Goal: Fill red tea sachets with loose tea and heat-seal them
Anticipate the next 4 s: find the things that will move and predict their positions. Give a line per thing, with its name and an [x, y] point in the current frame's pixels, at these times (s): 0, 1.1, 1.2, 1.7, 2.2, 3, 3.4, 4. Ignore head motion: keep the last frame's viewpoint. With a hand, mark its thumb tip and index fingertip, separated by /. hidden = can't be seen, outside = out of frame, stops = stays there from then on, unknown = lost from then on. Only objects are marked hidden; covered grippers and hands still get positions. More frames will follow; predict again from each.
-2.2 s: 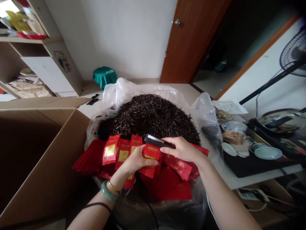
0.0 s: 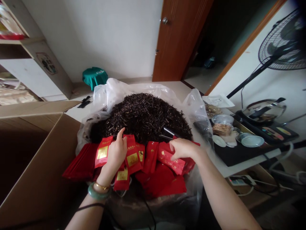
red tea sachet with gold label: [133, 158] [145, 168] [146, 168] [146, 170] [146, 172] [144, 175] stops
red tea sachet with gold label: hidden hidden hidden hidden [171, 158] [150, 156] stops
left hand: [124, 138]/[123, 129] [156, 160]/[160, 157] [156, 160]/[159, 157] [156, 162]/[158, 160] [155, 166]/[157, 159] [151, 152]/[143, 163] [151, 152]/[148, 163] [147, 153]/[142, 163]
right hand: [174, 160]/[173, 154] [180, 156]/[175, 156] [180, 155]/[175, 156] [179, 155]/[174, 156] [179, 156]/[175, 155] [155, 146]/[148, 133] [155, 143]/[150, 136] [153, 148]/[155, 155]

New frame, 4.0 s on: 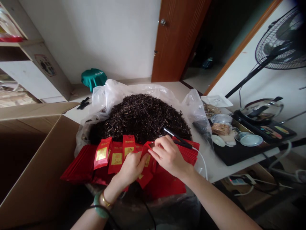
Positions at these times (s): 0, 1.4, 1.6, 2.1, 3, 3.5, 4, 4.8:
red tea sachet with gold label: [148, 157] [148, 156] [147, 157] [148, 155] [146, 155] [152, 153] [149, 152] [142, 151]
left hand: [146, 154]/[141, 164] [148, 152]/[151, 156] [148, 154]/[145, 157] [141, 150]/[141, 155] [131, 147]/[138, 146] [147, 155]/[151, 144] [144, 155]/[151, 145] [141, 154]/[146, 150]
right hand: [152, 149]/[154, 156] [152, 157]/[159, 166] [153, 154]/[158, 164] [149, 161]/[154, 169] [149, 156]/[139, 155] [152, 149]/[141, 155] [157, 146]/[145, 159] [152, 160]/[140, 149]

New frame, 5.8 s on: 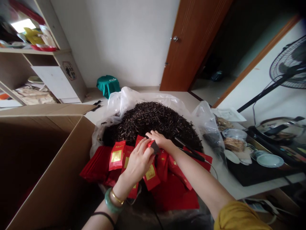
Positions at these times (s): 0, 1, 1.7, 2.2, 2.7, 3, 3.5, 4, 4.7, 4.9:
red tea sachet with gold label: [152, 149] [148, 144] [148, 145] [148, 144] [148, 144] [148, 144] [148, 144] [148, 144] [148, 147] [147, 147]
pinch of dark tea leaves: hidden [162, 123] [151, 137] hidden hidden hidden hidden hidden hidden hidden
pinch of dark tea leaves: hidden hidden hidden hidden [154, 137] [159, 122] [152, 133] [153, 134] [150, 141] hidden
left hand: [152, 153]/[153, 152] [149, 148]/[149, 146] [150, 149]/[149, 145] [150, 148]/[148, 145] [150, 148]/[147, 145] [150, 148]/[148, 145] [150, 148]/[147, 144] [151, 148]/[148, 143] [150, 149]/[148, 141] [150, 149]/[145, 136]
right hand: [150, 147]/[146, 137] [156, 130]/[156, 122] [152, 140]/[145, 137] unknown

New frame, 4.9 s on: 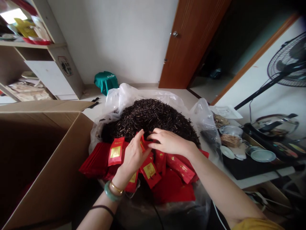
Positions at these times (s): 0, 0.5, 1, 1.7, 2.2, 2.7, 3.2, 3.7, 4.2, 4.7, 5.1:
red tea sachet with gold label: [145, 143] [146, 143] [155, 147] [151, 151] [151, 150] [152, 152] [152, 154] [154, 154] [159, 158] [157, 156] [156, 155]
left hand: [149, 145]/[144, 133] [149, 146]/[143, 131] [156, 154]/[154, 151] [158, 156]/[154, 152] [158, 156]/[154, 151] [159, 158]/[154, 155] [158, 162]/[152, 158] [165, 163]/[157, 154] [157, 165]/[155, 139] [156, 164]/[152, 136] [161, 165]/[151, 135]
right hand: [149, 145]/[146, 139] [151, 145]/[151, 145] [165, 144]/[165, 147] [160, 155]/[155, 152] [160, 157]/[155, 153] [159, 161]/[156, 157] [155, 168]/[156, 163] [155, 159]/[155, 158] [166, 161]/[164, 165] [162, 156]/[162, 161] [160, 152]/[155, 150]

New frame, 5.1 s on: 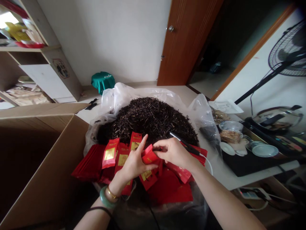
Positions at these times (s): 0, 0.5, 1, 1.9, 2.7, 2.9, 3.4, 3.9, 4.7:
red tea sachet with gold label: [150, 156] [151, 154] [151, 155] [152, 156] [153, 158] [150, 156] [147, 154] [149, 157] [145, 162]
left hand: [156, 166]/[145, 135] [157, 162]/[144, 134] [158, 166]/[146, 135] [156, 171]/[151, 139] [158, 168]/[155, 155] [157, 163]/[155, 155] [157, 160]/[155, 154] [159, 164]/[156, 158] [146, 144]/[145, 146]
right hand: [154, 153]/[148, 151] [158, 133]/[157, 131] [149, 153]/[151, 153] [157, 146]/[155, 148] [156, 142]/[154, 142] [157, 133]/[155, 132] [151, 165]/[150, 156] [148, 161]/[148, 158] [146, 146]/[148, 146]

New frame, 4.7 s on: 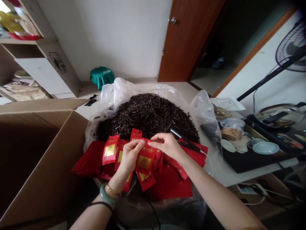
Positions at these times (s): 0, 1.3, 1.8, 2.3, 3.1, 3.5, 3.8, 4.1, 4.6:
black handheld heat sealer: [185, 141] [179, 128] [156, 149] [157, 145] [158, 141] [157, 135] [154, 137] [159, 136] [171, 129]
red tea sachet with gold label: [145, 158] [145, 155] [149, 163] [149, 162] [150, 160] [146, 159] [148, 164] [149, 168] [139, 159]
left hand: [146, 141]/[146, 143] [154, 150]/[152, 146] [161, 166]/[159, 155] [160, 169]/[158, 157] [161, 169]/[158, 158] [152, 146]/[148, 145] [152, 147]/[148, 152] [151, 145]/[151, 153] [142, 139]/[140, 148]
right hand: [146, 143]/[148, 143] [178, 134]/[175, 125] [156, 154]/[149, 143] [158, 147]/[152, 142] [159, 146]/[154, 139] [155, 143]/[154, 128] [150, 150]/[150, 133] [153, 148]/[152, 139] [169, 139]/[169, 122]

